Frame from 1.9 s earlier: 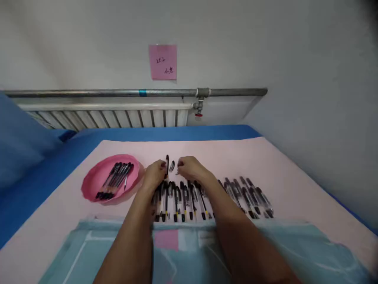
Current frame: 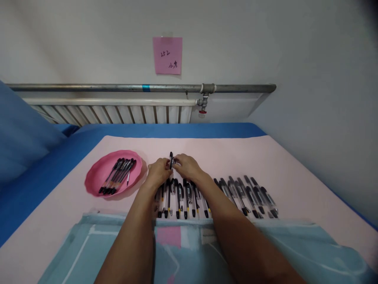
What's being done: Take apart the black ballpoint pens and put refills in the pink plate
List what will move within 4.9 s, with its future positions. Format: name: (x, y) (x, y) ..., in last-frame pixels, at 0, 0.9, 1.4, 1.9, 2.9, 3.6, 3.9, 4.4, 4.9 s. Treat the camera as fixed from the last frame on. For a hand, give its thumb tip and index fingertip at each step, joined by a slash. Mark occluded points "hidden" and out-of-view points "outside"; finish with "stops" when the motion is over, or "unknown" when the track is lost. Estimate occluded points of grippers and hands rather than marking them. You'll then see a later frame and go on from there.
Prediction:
black ballpoint pen: hidden hidden (119, 168) (126, 158) (176, 149) (169, 156) (164, 155) (164, 159) (165, 158)
left hand: (170, 170)/(171, 162) (164, 163)/(167, 159) (128, 166)/(127, 165) (130, 161)/(128, 163) (173, 160)/(173, 156) unknown
right hand: (174, 163)/(174, 162) (177, 161)/(174, 161) (179, 160)/(175, 160) (179, 156)/(174, 156) (184, 136)/(182, 139) (169, 146)/(170, 152) (175, 142)/(169, 143) (166, 147)/(166, 151) (167, 147)/(166, 149)

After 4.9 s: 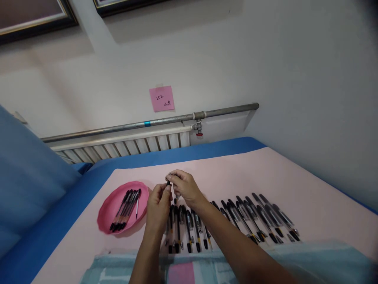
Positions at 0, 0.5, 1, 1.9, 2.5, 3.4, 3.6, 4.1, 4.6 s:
black ballpoint pen: (167, 187) (167, 186) (166, 188) (160, 192) (157, 195) (178, 186) (189, 183) (182, 188) (181, 190)
black pen cap: hidden hidden hidden hidden hidden (189, 169) (198, 169) (189, 175) (192, 179)
thin black pen refill: hidden hidden hidden (169, 177) (182, 183) hidden hidden (185, 189) (188, 189)
right hand: (168, 176)/(167, 178) (169, 175)/(165, 178) (167, 175)/(166, 177) (173, 171)/(173, 173) (186, 168)/(188, 170) (181, 172)/(183, 172) (191, 171)/(193, 170) (185, 177)/(185, 176) (188, 184)/(188, 184)

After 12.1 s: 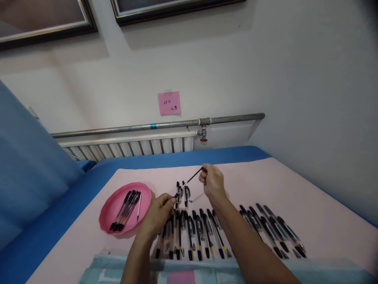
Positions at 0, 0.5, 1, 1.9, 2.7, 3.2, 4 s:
black ballpoint pen: (172, 200) (169, 202) (173, 201) (194, 191) (190, 192) stops
black pen cap: hidden hidden hidden (199, 177) hidden hidden (194, 193)
thin black pen refill: (194, 176) hidden hidden (197, 192) (193, 193) stops
left hand: (176, 196)/(173, 205) (172, 193)/(172, 190) (175, 192)/(175, 185) (173, 194)/(174, 191) (175, 195)/(175, 193) (175, 197)/(176, 194) (177, 200)/(178, 196)
right hand: (202, 164)/(205, 168) (170, 187)/(171, 187) (173, 185)/(175, 186) (194, 179)/(194, 179) (194, 187)/(193, 187) (205, 205)/(200, 203) (200, 193)/(195, 189)

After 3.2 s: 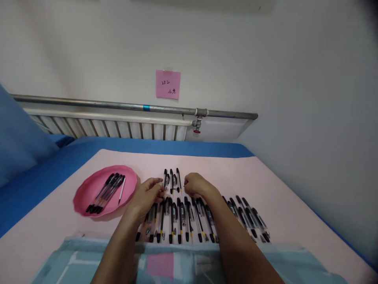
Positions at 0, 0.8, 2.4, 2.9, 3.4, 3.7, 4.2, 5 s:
black ballpoint pen: hidden hidden (110, 182) (136, 176) (170, 170) (200, 185) (214, 194) (202, 191)
black pen cap: hidden hidden hidden hidden hidden hidden (240, 174) (211, 179)
left hand: (164, 183)/(164, 180) (165, 187)/(165, 183) (115, 180)/(117, 178) unknown
right hand: (191, 193)/(186, 191) (187, 181)/(183, 177) (187, 183)/(185, 184) (184, 181)/(182, 182) (177, 168)/(171, 171) (202, 177)/(199, 185) (239, 172)/(234, 171) (207, 180)/(204, 182)

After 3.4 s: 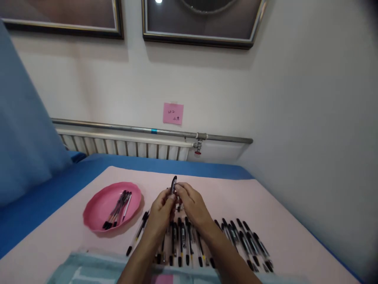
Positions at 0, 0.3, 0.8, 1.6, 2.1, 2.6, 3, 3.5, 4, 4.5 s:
black ballpoint pen: (173, 187) (199, 203) (211, 213) (200, 210) (200, 213) (198, 213) (198, 213) (198, 214) (187, 214) (191, 219)
black pen cap: hidden hidden (235, 195) (209, 198) (212, 204) (212, 205) (212, 205) (210, 206) (208, 207) (206, 208)
left hand: (173, 194)/(174, 192) (202, 210)/(201, 206) (221, 214)/(214, 212) (204, 211)/(202, 218) (203, 211)/(202, 221) (203, 211)/(201, 219) (202, 212)/(200, 219) (200, 212)/(201, 219) (195, 211)/(193, 217) (198, 213)/(196, 208)
right hand: (179, 185)/(174, 188) (200, 195)/(198, 203) (234, 193)/(230, 191) (205, 199)/(203, 201) (203, 201)/(203, 204) (202, 201)/(200, 204) (202, 202)/(201, 204) (208, 201)/(206, 202) (228, 193)/(229, 198) (197, 205)/(195, 208)

